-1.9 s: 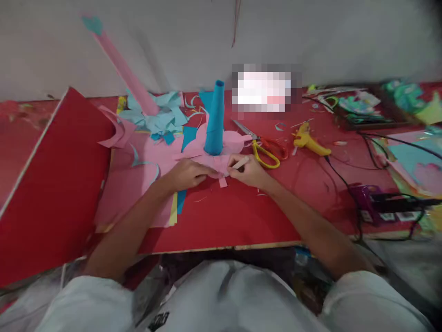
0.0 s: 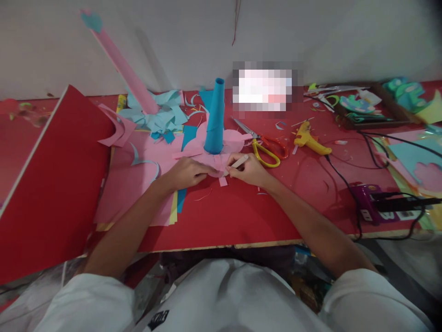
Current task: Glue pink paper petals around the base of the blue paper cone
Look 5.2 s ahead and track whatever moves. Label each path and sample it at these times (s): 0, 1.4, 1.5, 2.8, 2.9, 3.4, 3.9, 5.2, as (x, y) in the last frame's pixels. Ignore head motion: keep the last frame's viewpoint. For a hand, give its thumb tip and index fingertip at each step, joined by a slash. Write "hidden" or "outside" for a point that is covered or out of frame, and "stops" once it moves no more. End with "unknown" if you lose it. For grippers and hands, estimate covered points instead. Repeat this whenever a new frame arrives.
blue paper cone with pink petal base: (214, 137) (214, 137) (214, 137) (220, 138) (221, 141) (215, 148) (201, 138) (215, 138)
white pen-like craft tool: (239, 162) (240, 161) (240, 161) (245, 152) (248, 153) (239, 163) (241, 153) (239, 151)
left hand: (202, 172)/(217, 174) (202, 172)/(217, 174) (203, 172)/(217, 174) (201, 153)/(208, 135) (204, 154)/(207, 135) (210, 158)/(206, 145) (202, 148)/(189, 137) (207, 158)/(206, 139)
right hand: (227, 169)/(230, 171) (229, 167)/(231, 169) (228, 167)/(231, 169) (233, 153)/(232, 146) (236, 150)/(235, 150) (227, 164)/(220, 152) (229, 161)/(221, 147) (231, 153)/(225, 145)

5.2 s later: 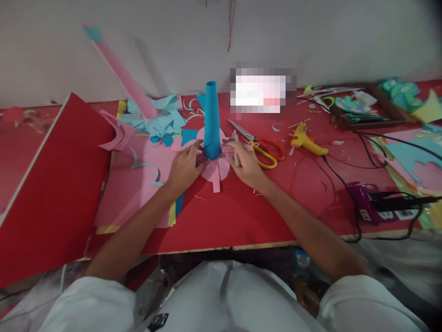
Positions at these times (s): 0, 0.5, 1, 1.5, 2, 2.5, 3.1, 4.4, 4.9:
white pen-like craft tool: (236, 153) (229, 162) (238, 157) (230, 157) (231, 158) (232, 157) (232, 161) (240, 161) (234, 166)
left hand: (205, 160)/(204, 142) (206, 164)/(212, 164) (203, 169)/(212, 168) (203, 168)/(211, 169) (203, 168)/(212, 169) (203, 168)/(211, 169) (205, 172)/(213, 175) (204, 175)/(212, 180) (203, 176)/(214, 180)
right hand: (228, 155)/(222, 147) (219, 167)/(214, 158) (225, 156)/(221, 159) (220, 162)/(218, 162) (221, 165)/(217, 165) (223, 164)/(219, 164) (221, 167)/(220, 169) (224, 167)/(225, 169) (221, 173)/(225, 175)

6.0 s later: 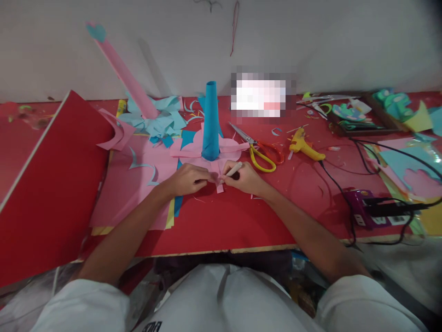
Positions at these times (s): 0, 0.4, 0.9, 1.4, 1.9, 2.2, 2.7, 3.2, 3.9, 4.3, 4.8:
blue paper cone with pink petal base: (211, 144) (211, 144) (211, 144) (211, 144) (211, 144) (211, 143) (211, 144) (210, 144) (214, 143) (217, 143) (218, 149)
white pen-like craft tool: (233, 170) (234, 169) (234, 168) (233, 169) (234, 168) (233, 169) (234, 168) (233, 167) (234, 165) (235, 165) (240, 160)
left hand: (203, 179)/(214, 183) (203, 179)/(214, 183) (203, 180)/(214, 183) (203, 180)/(214, 183) (203, 180)/(214, 183) (204, 179)/(215, 183) (203, 179)/(213, 183) (194, 161)/(203, 161) (195, 162)/(204, 162) (198, 165)/(210, 165) (198, 165)/(211, 164)
right hand: (221, 178)/(226, 179) (222, 178)/(228, 179) (221, 175)/(227, 176) (220, 176)/(226, 178) (221, 176)/(225, 178) (220, 176)/(225, 177) (220, 176)/(225, 178) (222, 167)/(218, 160) (225, 166)/(222, 156) (223, 169)/(222, 159) (228, 163)/(227, 158)

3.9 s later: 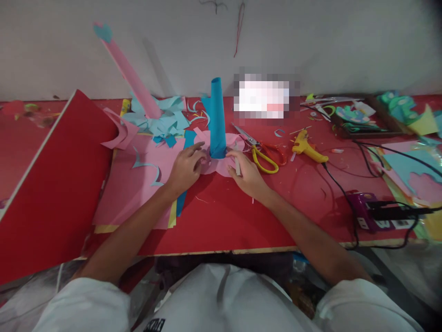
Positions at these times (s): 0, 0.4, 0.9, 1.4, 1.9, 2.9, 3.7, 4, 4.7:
left hand: (198, 162)/(207, 162) (201, 165)/(213, 166) (201, 165)/(214, 164) (203, 165)/(216, 162) (202, 162)/(214, 160) (208, 176)/(219, 175) (209, 177)/(220, 175) stops
right hand: (228, 167)/(225, 157) (226, 169)/(225, 159) (232, 163)/(231, 158) (227, 168)/(225, 153) (231, 164)/(225, 148) (228, 166)/(224, 166) (227, 169)/(230, 169) stops

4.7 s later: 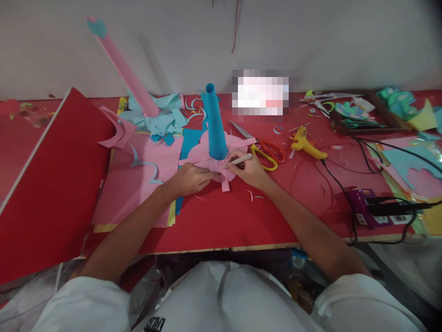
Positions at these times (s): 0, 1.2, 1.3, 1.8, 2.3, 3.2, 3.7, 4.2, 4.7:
white pen-like craft tool: (241, 160) (238, 161) (238, 161) (238, 164) (237, 164) (237, 165) (257, 159) (240, 164) (240, 166)
left hand: (208, 176)/(219, 176) (208, 177)/(219, 177) (207, 178)/(219, 177) (206, 179)/(221, 182) (206, 179)/(222, 182) (206, 178)/(221, 182) (210, 166)/(208, 167) (202, 156)/(209, 151) (206, 159)/(208, 147)
right hand: (224, 165)/(229, 166) (225, 170)/(231, 170) (225, 169)/(232, 170) (226, 174)/(230, 174) (228, 174)/(232, 175) (226, 175)/(230, 176) (240, 153)/(237, 154) (231, 158)/(226, 157) (228, 161)/(222, 158)

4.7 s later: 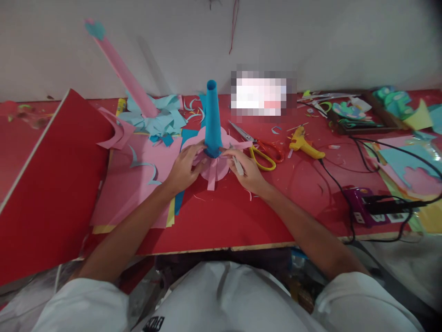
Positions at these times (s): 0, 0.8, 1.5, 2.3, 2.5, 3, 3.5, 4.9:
left hand: (205, 160)/(207, 148) (205, 170)/(211, 171) (204, 171)/(213, 172) (204, 170)/(213, 172) (204, 170)/(213, 171) (204, 170)/(213, 171) (204, 170)/(213, 171) (205, 163)/(205, 163)
right hand: (227, 161)/(221, 158) (225, 162)/(225, 164) (225, 164)/(227, 167) (225, 160)/(225, 165) (224, 160)/(224, 164) (225, 158)/(226, 165) (225, 157)/(226, 163) (230, 164)/(227, 172)

